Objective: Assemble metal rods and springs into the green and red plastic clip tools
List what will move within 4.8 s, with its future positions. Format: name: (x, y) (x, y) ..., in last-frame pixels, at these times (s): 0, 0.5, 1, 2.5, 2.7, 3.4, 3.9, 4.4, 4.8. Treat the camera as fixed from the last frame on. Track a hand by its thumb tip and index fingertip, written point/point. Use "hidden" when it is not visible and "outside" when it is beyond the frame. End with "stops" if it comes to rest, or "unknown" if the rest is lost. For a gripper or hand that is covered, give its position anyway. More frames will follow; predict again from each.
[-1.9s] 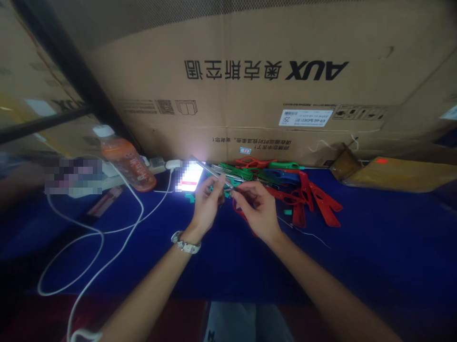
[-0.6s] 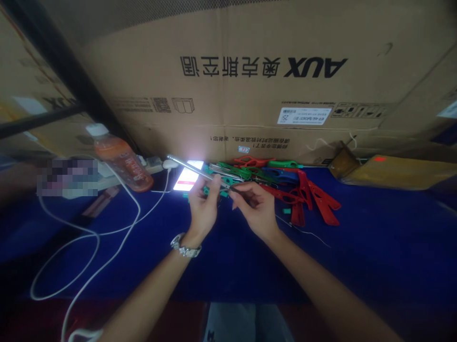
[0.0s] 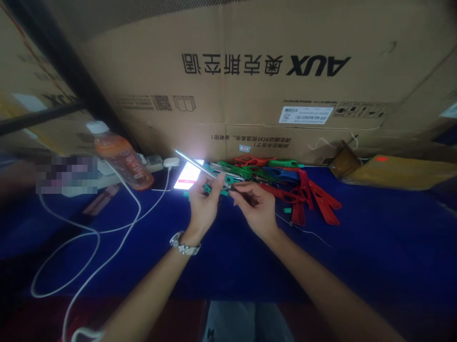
silver metal tube: (202, 169) (205, 171) (200, 170) (219, 166) (218, 168) (216, 165) (215, 165) (202, 170) (200, 171)
left hand: (223, 175)/(220, 186) (226, 177)/(223, 188) (224, 177)/(221, 185) (231, 181)/(230, 197) (230, 178)/(230, 195) (231, 178)/(235, 196) (230, 176)/(234, 191) (226, 175)/(230, 186) (227, 179)/(234, 180)
right hand: (232, 193)/(233, 192) (232, 194)/(231, 188) (230, 195)/(228, 190) (223, 201)/(235, 200) (225, 201)/(234, 199) (227, 198)/(239, 197) (224, 204)/(236, 193) (227, 197)/(233, 190) (232, 191)/(229, 192)

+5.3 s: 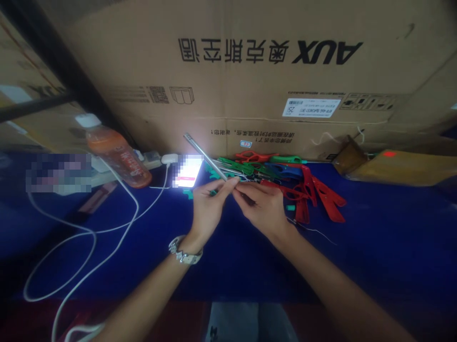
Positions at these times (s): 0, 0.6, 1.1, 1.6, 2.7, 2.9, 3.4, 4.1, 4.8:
silver metal tube: (208, 160) (202, 174) (202, 172) (201, 173) (206, 179) (205, 178) (204, 177) (207, 179) (210, 180)
left hand: (236, 179)/(238, 186) (212, 165)/(220, 182) (209, 164)/(218, 183) (209, 164)/(216, 182) (214, 169)/(216, 184) (213, 167)/(216, 182) (208, 163)/(214, 180) (211, 165)/(217, 186) (215, 167)/(221, 191)
right hand: (234, 190)/(228, 191) (233, 194)/(229, 195) (229, 196)/(229, 200) (234, 201)/(226, 197) (225, 199)/(224, 194) (227, 198)/(227, 196) (229, 192)/(230, 193) (226, 198)/(229, 198) (224, 207)/(230, 203)

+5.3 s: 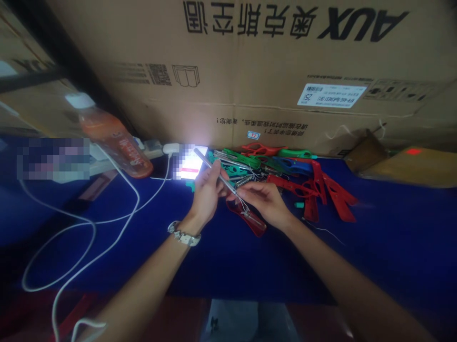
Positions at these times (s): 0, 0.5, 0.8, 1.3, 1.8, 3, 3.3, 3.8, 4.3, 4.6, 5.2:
silver metal tube: (216, 172) (215, 171) (213, 172) (212, 171) (210, 169) (208, 168) (207, 167) (207, 168) (209, 168) (213, 170) (215, 170)
left hand: (222, 155)/(226, 180) (222, 156)/(225, 180) (218, 154)/(222, 174) (219, 154)/(223, 174) (213, 150)/(219, 172) (213, 152)/(219, 172) (214, 152)/(219, 172) (216, 154)/(219, 174) (223, 159)/(224, 176) (223, 164)/(226, 178) (224, 166)/(227, 177)
right hand: (237, 192)/(233, 197) (232, 192)/(230, 197) (240, 200)/(240, 190) (238, 212)/(241, 201) (239, 204)/(236, 204) (241, 211)/(243, 208) (240, 212)/(241, 209) (246, 207)/(252, 210) (252, 211)/(250, 211) (255, 214)/(251, 210) (257, 213)/(249, 208)

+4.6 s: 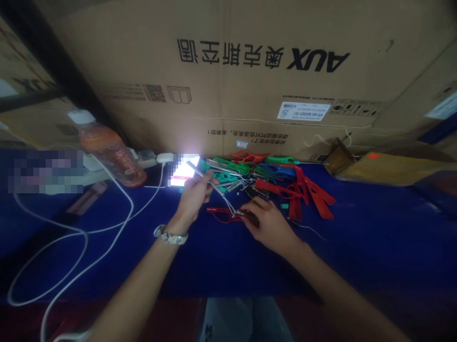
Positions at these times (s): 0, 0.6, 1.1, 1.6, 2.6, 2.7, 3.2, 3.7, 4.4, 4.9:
left hand: (214, 171)/(217, 184) (215, 173)/(218, 183) (215, 172)/(217, 183) (215, 172)/(218, 182) (215, 169)/(213, 183) (214, 169)/(214, 183) (214, 171)/(215, 184) (214, 172)/(215, 184) (215, 172)/(215, 184) (219, 176)/(216, 195)
right hand: (244, 217)/(241, 213) (247, 215)/(239, 211) (244, 217)/(241, 215) (244, 216)/(240, 210) (228, 204)/(232, 210) (229, 204)/(233, 210) (229, 213)/(233, 211) (231, 216)/(232, 216) (236, 218)/(236, 214) (243, 214)/(241, 212)

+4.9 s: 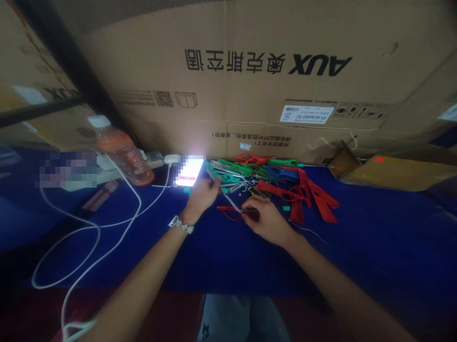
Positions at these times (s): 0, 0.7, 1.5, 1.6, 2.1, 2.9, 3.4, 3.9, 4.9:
left hand: (222, 177)/(220, 195) (238, 216)/(240, 212) (236, 219)/(238, 218) (235, 218)/(237, 217) (234, 214)/(235, 215) (232, 214)/(233, 218) (233, 216)/(236, 218) (214, 215)/(219, 207) (221, 218)/(223, 216)
right hand: (246, 214)/(243, 213) (246, 215)/(243, 214) (250, 227)/(238, 214) (248, 224)/(239, 214) (244, 220)/(238, 211) (246, 210)/(234, 207) stops

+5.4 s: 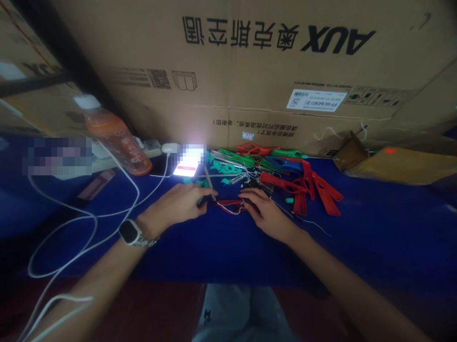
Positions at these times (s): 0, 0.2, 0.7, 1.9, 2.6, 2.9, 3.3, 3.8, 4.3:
silver metal tube: (209, 181) (207, 185) (201, 202) (200, 197) (199, 199) (196, 198) (195, 198) (197, 193) (200, 197)
left hand: (205, 202)/(218, 195) (208, 197)/(213, 198) (210, 203)/(210, 203) (219, 200)/(220, 201) (213, 202)/(216, 198) (211, 201)/(213, 199) (208, 200)/(208, 201) (211, 199)/(208, 208) (211, 203)/(215, 199)
right hand: (247, 203)/(236, 197) (247, 204)/(237, 197) (247, 204)/(237, 198) (248, 202)/(239, 197) (248, 202)/(238, 198) (247, 203)/(235, 197) (224, 208)/(224, 203) (220, 204)/(224, 209) (220, 204)/(222, 205)

